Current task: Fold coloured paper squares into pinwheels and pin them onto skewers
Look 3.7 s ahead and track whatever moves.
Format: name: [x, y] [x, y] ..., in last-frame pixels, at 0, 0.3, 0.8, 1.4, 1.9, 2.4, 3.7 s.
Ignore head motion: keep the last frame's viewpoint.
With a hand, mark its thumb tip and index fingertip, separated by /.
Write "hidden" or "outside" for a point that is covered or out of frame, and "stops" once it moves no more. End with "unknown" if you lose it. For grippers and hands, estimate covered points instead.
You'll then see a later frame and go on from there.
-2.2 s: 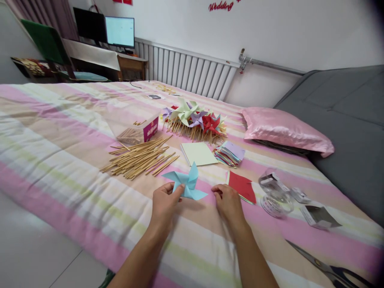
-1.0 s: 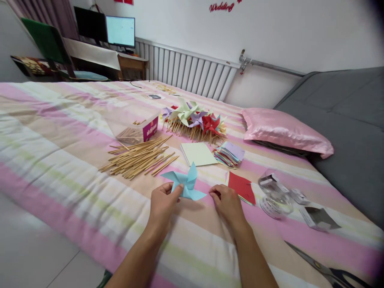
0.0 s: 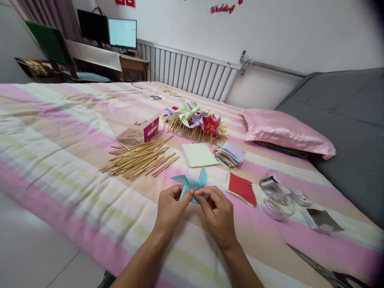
light blue paper pinwheel: [193, 186] [193, 185] [193, 185] [197, 187] [198, 191] [196, 194] [206, 196]
left hand: [195, 189]/[192, 197] [195, 190]/[194, 195] [197, 190]/[194, 195] [197, 190]/[195, 197] [198, 193]/[197, 197] [196, 193]/[196, 197] [177, 182]/[180, 186]
right hand: [200, 195]/[196, 195] [200, 194]/[197, 194] [199, 194]/[197, 197] [200, 194]/[210, 178] [198, 195]/[195, 191] [195, 197]/[192, 191] [204, 196]/[203, 193]

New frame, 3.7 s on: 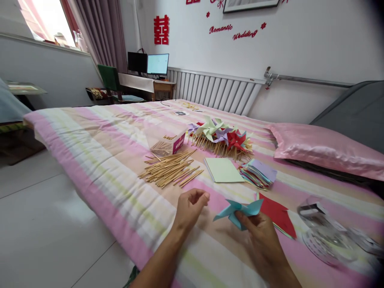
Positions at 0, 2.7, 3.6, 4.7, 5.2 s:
light blue paper pinwheel: [238, 211] [226, 215] [235, 219] [228, 193] [242, 207]
left hand: [208, 193]/[210, 198] [187, 165]/[183, 161] [210, 190]/[208, 193] [218, 195]/[216, 192] [211, 197]/[212, 192]
right hand: [236, 212]/[233, 208] [225, 217]/[222, 216] [231, 222]/[229, 220] [227, 193]/[226, 192] [240, 198]/[235, 203]

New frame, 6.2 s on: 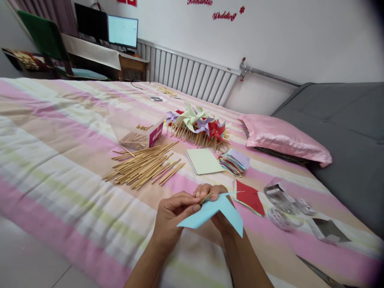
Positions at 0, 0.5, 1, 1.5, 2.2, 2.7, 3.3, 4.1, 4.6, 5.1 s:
light blue paper pinwheel: [217, 209] [217, 209] [217, 207] [214, 204] [194, 213] [193, 211] [194, 211] [194, 211] [195, 214] [197, 212]
wooden skewer: [203, 201] [203, 202] [203, 202] [200, 198] [184, 195] [185, 199] [186, 200] [187, 200] [187, 201] [188, 205]
left hand: [202, 206]/[202, 201] [202, 208]/[202, 203] [202, 208]/[201, 202] [196, 205]/[198, 206] [177, 200]/[185, 197] [181, 201]/[189, 197] [182, 202]/[189, 199] [182, 203]/[189, 199] [181, 205]/[189, 202] [186, 206]/[196, 205]
right hand: [216, 202]/[213, 201] [216, 204]/[214, 202] [218, 201]/[216, 200] [217, 195]/[214, 199] [205, 201]/[197, 204] [204, 199]/[194, 203] [204, 200]/[195, 203] [205, 201]/[196, 204] [207, 202]/[196, 205] [211, 200]/[206, 204]

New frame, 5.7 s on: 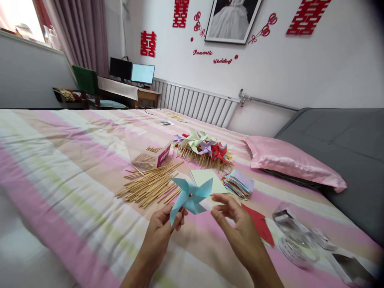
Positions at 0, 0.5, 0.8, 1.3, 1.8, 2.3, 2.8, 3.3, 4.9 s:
light blue paper pinwheel: [191, 196] [197, 196] [199, 197] [207, 197] [209, 196] [211, 189] [189, 177] [180, 175] [232, 141]
metal thumbtack: [191, 195] [197, 196] [198, 196] [208, 197] [210, 195] [210, 189] [188, 178] [179, 176] hidden
wooden skewer: [176, 223] [188, 216] [189, 216] [195, 216] [196, 215] [195, 216] [186, 212] [183, 207] [230, 156]
left hand: [184, 211]/[186, 217] [190, 215]/[192, 216] [193, 216]/[192, 211] [195, 224]/[199, 220] [194, 222]/[200, 220] [197, 215]/[200, 220] [190, 206]/[190, 206] [186, 200]/[186, 199] unknown
right hand: [214, 209]/[215, 195] [209, 205]/[201, 206] [204, 210]/[200, 213] [206, 218]/[207, 218] [213, 214]/[214, 215] [222, 199]/[221, 206] [207, 209]/[208, 207] [185, 217]/[183, 213] [227, 160]/[230, 161]

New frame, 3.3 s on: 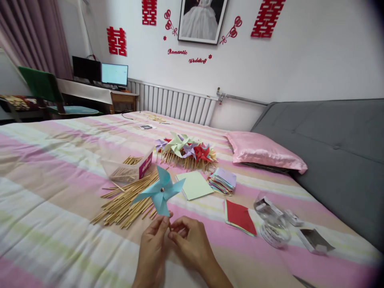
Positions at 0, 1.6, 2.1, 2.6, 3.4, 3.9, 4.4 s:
light blue paper pinwheel: [162, 190] [213, 143] [211, 147] stops
wooden skewer: [169, 223] [213, 157] hidden hidden hidden hidden hidden
right hand: [172, 234]/[169, 230] [210, 161]/[214, 161] [212, 164]/[215, 164] [214, 157]/[216, 157] [233, 203]/[233, 199] [238, 213]/[232, 201] [243, 202]/[242, 204]

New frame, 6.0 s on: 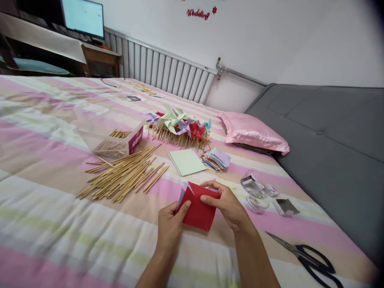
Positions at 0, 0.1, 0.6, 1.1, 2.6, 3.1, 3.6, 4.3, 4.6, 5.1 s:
red paper square: [199, 206] [200, 207] [210, 203] [230, 192] stops
lavender paper square: [184, 194] [183, 195] [194, 214] [195, 212] [193, 207] [193, 208] [192, 210] stops
left hand: [191, 201]/[193, 204] [191, 202]/[192, 207] [191, 200]/[188, 213] [187, 209]/[187, 199] [186, 205]/[181, 194] [184, 207]/[181, 195] [181, 211]/[185, 199] [181, 212]/[185, 200] [182, 210]/[184, 200] [182, 208]/[178, 191]
right hand: [202, 197]/[202, 187] [201, 197]/[203, 187] [218, 188]/[219, 188] [237, 188]/[239, 184] [255, 197]/[255, 195] unknown

